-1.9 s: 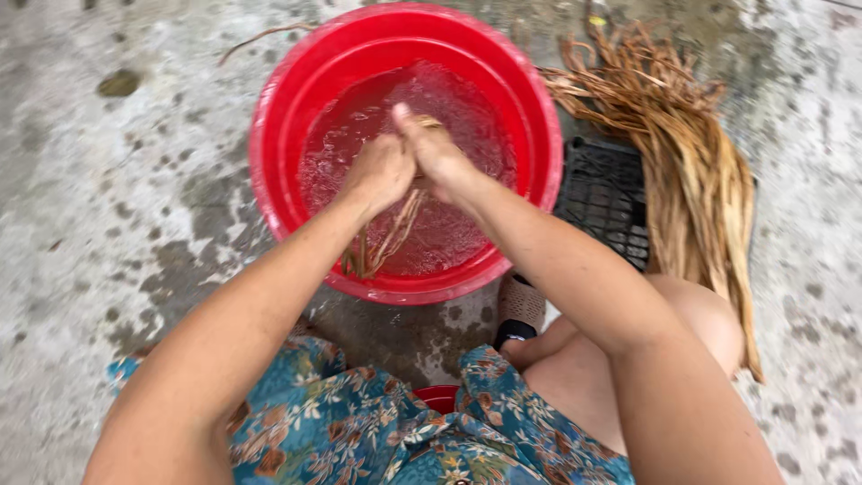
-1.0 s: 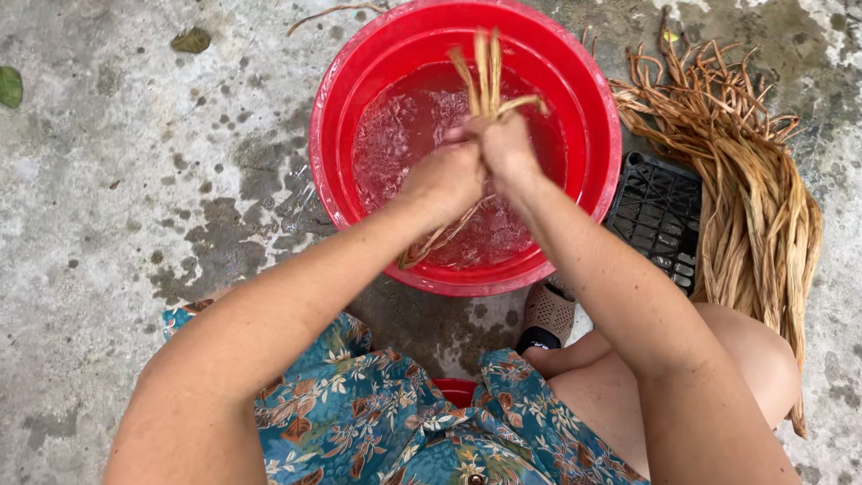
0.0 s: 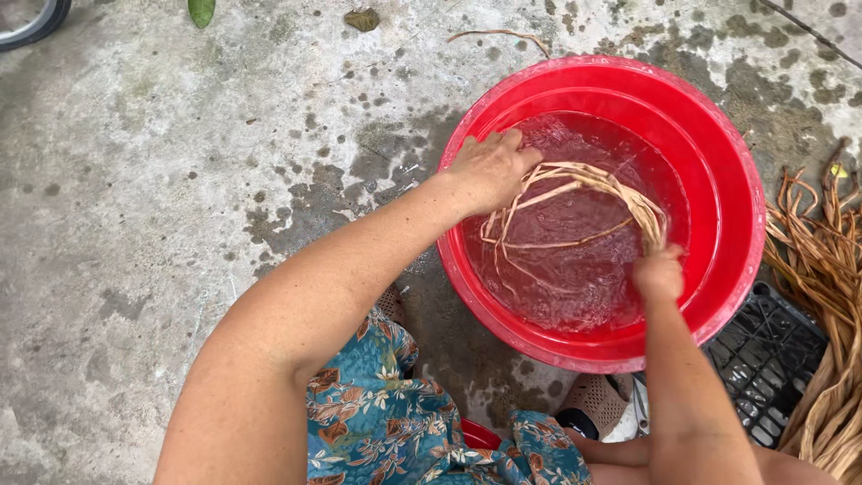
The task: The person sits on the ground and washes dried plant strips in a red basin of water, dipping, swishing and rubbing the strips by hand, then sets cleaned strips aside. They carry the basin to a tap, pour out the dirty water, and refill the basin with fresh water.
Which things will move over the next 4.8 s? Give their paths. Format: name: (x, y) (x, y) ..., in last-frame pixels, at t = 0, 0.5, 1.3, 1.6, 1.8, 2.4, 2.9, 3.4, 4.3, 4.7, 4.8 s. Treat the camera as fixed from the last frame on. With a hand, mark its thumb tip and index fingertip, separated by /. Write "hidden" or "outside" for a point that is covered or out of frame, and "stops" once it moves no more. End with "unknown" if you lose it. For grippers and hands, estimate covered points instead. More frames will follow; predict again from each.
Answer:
red plastic basin: (601, 213) (601, 213) (601, 213) (601, 213) (601, 213) (601, 213) (591, 210) (588, 210) (591, 195) (594, 180) (597, 175)
small bunch of dried plant strips: (593, 182) (574, 182) hidden hidden hidden hidden hidden hidden hidden hidden hidden
left hand: (522, 191)/(536, 161) (516, 220)/(543, 193) (606, 213)/(615, 165) (562, 190)/(570, 146) (551, 192)/(563, 158) (443, 156)/(455, 119) (457, 196)/(433, 168) (451, 201)/(435, 180) (447, 188)/(432, 182) stops
right hand: (631, 250)/(661, 239) (571, 272)/(577, 290) unknown

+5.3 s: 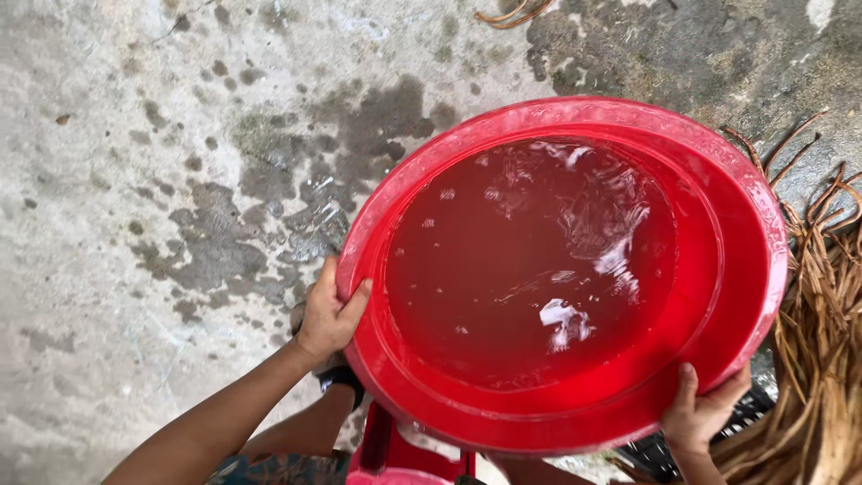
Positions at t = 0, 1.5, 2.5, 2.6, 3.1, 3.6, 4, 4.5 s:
red plastic basin: (560, 275) (437, 289) outside outside outside outside outside outside
left hand: (368, 281)/(358, 267) (322, 296)/(300, 271) (65, 388)/(57, 394) (39, 395)/(35, 404) outside outside outside outside
right hand: (687, 363)/(742, 355) (623, 346)/(682, 342) (201, 198)/(191, 155) (156, 199)/(140, 155) outside outside outside outside

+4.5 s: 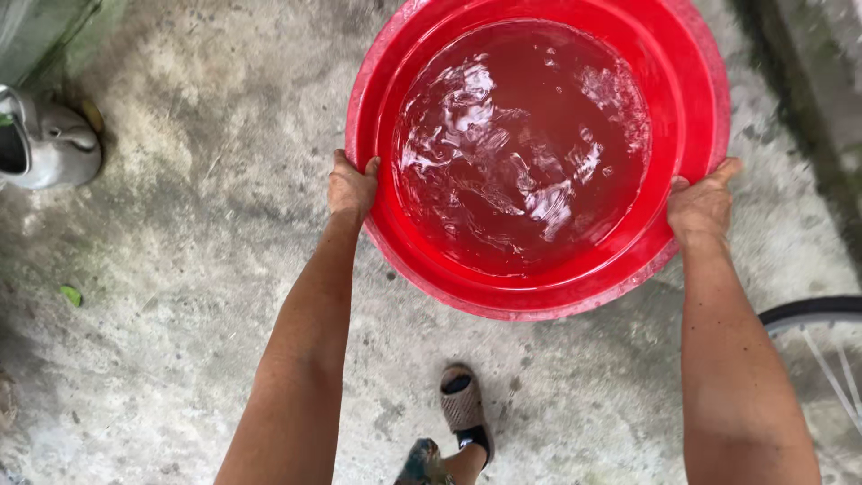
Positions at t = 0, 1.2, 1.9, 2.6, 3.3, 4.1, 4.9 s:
red plastic basin: (536, 140) outside outside outside outside outside outside
left hand: (382, 151)/(339, 141) outside (474, 133)/(456, 133) (361, 237)/(357, 221) (340, 209)/(336, 187) (332, 207)/(340, 187) (324, 197)/(330, 178)
right hand: (679, 174)/(749, 149) outside (610, 62)/(602, 82) (564, 28)/(564, 49) outside outside outside

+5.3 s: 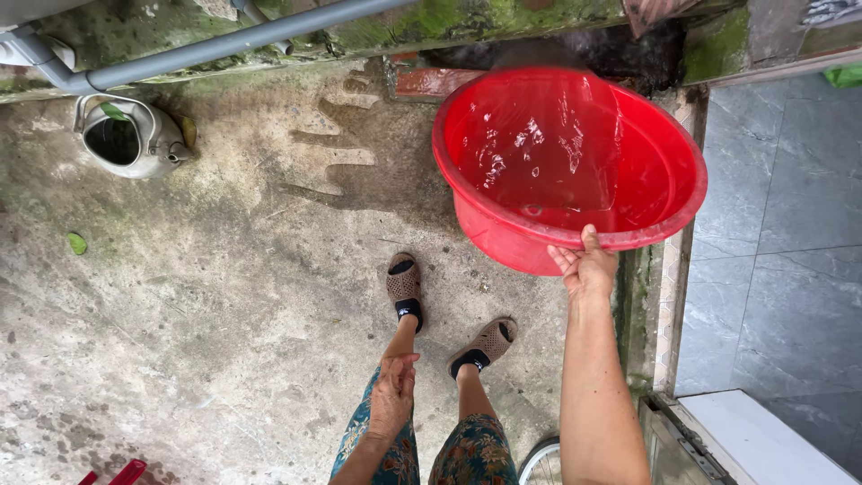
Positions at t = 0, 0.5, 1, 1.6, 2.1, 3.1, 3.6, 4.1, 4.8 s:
red plastic basin: (568, 168) (571, 155) (578, 147) (571, 122) (573, 76) (558, 110) (567, 156) (574, 317) (641, 236)
left hand: (411, 370)/(415, 357) (399, 364)/(401, 352) (394, 366)/(394, 352) (375, 361)/(380, 349) (378, 349)/(380, 334) (380, 350)/(382, 338) (396, 366)/(398, 353) (487, 355)/(501, 308) (525, 230)/(541, 219)
right hand: (591, 226)/(586, 228) (606, 179)/(598, 185) (630, 165)/(620, 174) (613, 109)/(602, 120) outside (566, 78)/(572, 97) (569, 222)/(570, 226) (601, 321)/(602, 328) (632, 221)/(630, 239)

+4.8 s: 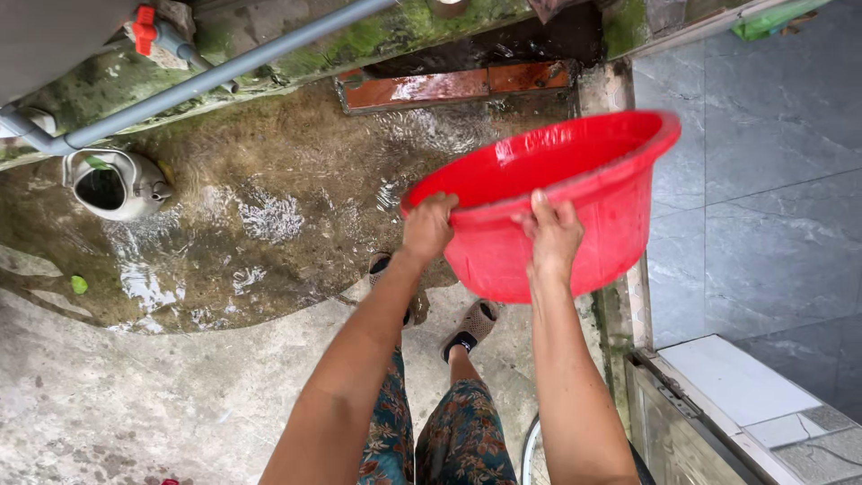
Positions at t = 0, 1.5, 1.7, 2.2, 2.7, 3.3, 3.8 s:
red plastic basin: (545, 205) (676, 284) (732, 310) (797, 344) outside outside outside
left hand: (450, 214)/(460, 203) (435, 341)/(421, 321) (413, 346)/(403, 327) (487, 254)/(481, 238) (593, 278)/(582, 257) (716, 184)/(702, 167) (829, 175)/(800, 174)
right hand: (538, 193)/(540, 209) (696, 407)/(702, 388) (728, 446)/(736, 423) outside/(768, 465) outside outside outside

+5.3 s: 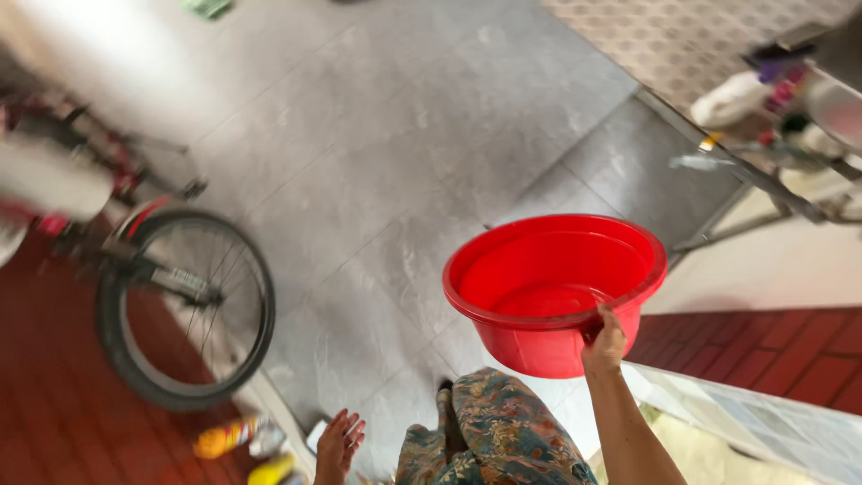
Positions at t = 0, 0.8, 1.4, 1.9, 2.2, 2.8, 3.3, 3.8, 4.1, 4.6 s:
red plastic basin: (555, 292) (573, 198) (588, 134) (619, 122) (632, 137) (637, 208) (649, 196) stops
red tap handle: (765, 137) (765, 137) (765, 137) (765, 137) (765, 137) (765, 137) (765, 137) (781, 181) (783, 186) (786, 211)
left hand: (345, 399)/(349, 391) (438, 176)/(443, 178) (515, 95)/(518, 104) (579, 121)/(575, 122) (606, 126)/(592, 136) (579, 180)/(572, 185) (599, 168)/(588, 168) (611, 167)/(599, 169) (615, 168)/(604, 160) (671, 184)/(663, 188)
right hand: (604, 297)/(603, 299) (615, 200)/(607, 216) (624, 171)/(604, 163) (639, 157)/(625, 143) (626, 168)/(617, 158) (567, 230)/(556, 225) (745, 194)/(760, 221) (780, 199)/(803, 209) (771, 201)/(788, 204) (746, 189)/(736, 189)

